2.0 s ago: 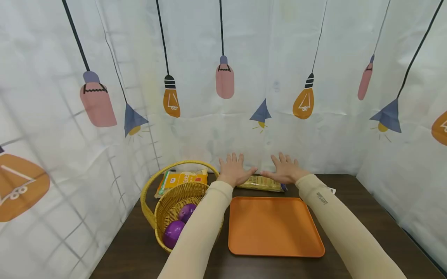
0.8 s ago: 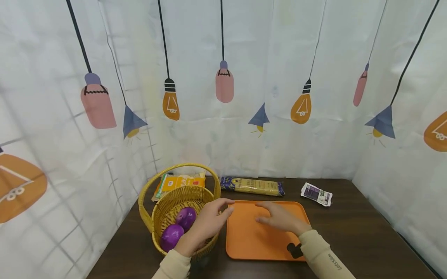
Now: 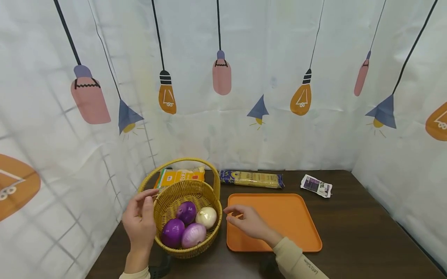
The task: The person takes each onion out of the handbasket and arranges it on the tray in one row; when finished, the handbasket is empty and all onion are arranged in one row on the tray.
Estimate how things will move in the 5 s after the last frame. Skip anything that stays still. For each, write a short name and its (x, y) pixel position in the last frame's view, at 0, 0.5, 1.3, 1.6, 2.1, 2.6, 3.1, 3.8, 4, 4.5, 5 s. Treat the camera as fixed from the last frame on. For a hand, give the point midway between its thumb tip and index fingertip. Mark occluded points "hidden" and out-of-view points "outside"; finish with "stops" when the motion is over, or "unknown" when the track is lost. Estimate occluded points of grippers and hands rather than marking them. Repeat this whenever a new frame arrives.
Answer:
purple onion with pale lilac underside: (194, 235) (194, 235) (194, 235) (194, 235) (192, 237) (193, 234) (198, 225) (220, 209) (225, 208) (231, 207) (235, 209)
left hand: (141, 196) (127, 203) (146, 212) stops
right hand: (218, 217) (210, 215) (189, 221) (184, 230) (183, 237) (184, 231) (188, 224) (214, 209) (219, 209) (223, 209) (227, 207)

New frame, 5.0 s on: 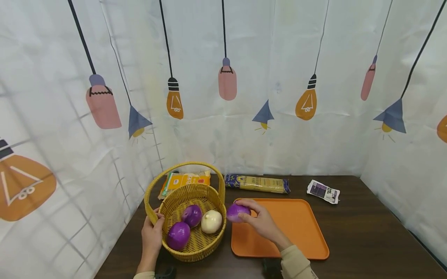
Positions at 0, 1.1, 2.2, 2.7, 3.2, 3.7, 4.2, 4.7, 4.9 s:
purple onion with pale lilac underside: (239, 212) (251, 215) (248, 218) (242, 218) stops
right hand: (231, 210) (243, 213) (241, 220) (236, 220) (236, 218) (235, 219) (237, 217) (237, 207) (232, 207)

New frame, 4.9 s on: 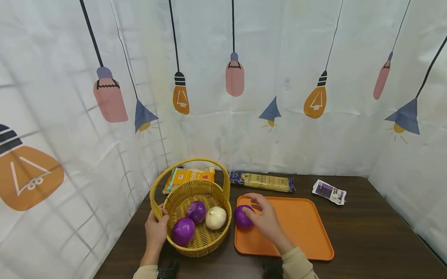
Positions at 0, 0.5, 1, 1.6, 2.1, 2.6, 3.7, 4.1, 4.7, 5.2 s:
bright purple onion: (184, 231) (184, 231) (184, 231) (184, 232) (185, 235) (186, 235) (191, 228) (199, 228) (224, 219) (239, 218)
right hand: (236, 205) (202, 214) (180, 221) (175, 228) (178, 232) (177, 237) (178, 229) (186, 227) (214, 221) (232, 219)

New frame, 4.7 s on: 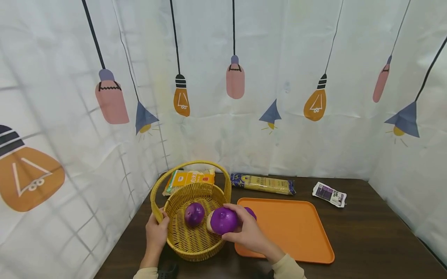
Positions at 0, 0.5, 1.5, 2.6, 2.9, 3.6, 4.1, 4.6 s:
bright purple onion: (224, 222) (239, 220) (271, 213) (270, 219) stops
right hand: (215, 223) (233, 221) (266, 215) (265, 221) (264, 221) (264, 222) (266, 215) (257, 212)

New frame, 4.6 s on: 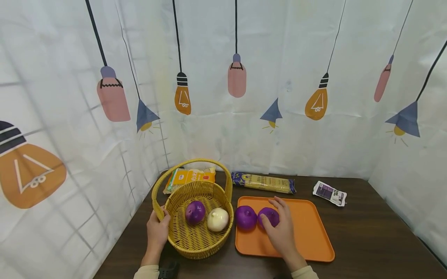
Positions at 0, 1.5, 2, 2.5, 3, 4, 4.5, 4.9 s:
purple onion with white underside: (196, 212) (196, 212) (196, 212) (195, 212) (194, 211) (182, 228) (182, 229) (183, 232)
right hand: (259, 211) (202, 211) (193, 205) (185, 205) (183, 211) (173, 231) (174, 231) (175, 235)

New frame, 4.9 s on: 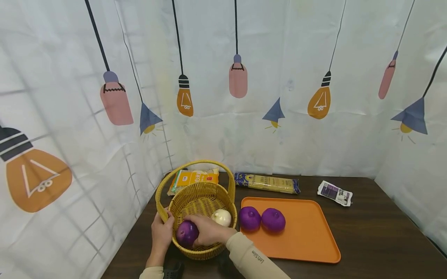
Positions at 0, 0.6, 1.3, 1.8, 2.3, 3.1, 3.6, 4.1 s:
purple onion with white underside: (187, 233) (191, 228) (204, 218) (210, 216) (221, 213) (242, 208) (255, 208) (272, 210)
right hand: (179, 236) (181, 228) (193, 221) (200, 215) (209, 213) (231, 209) (243, 208) (260, 210)

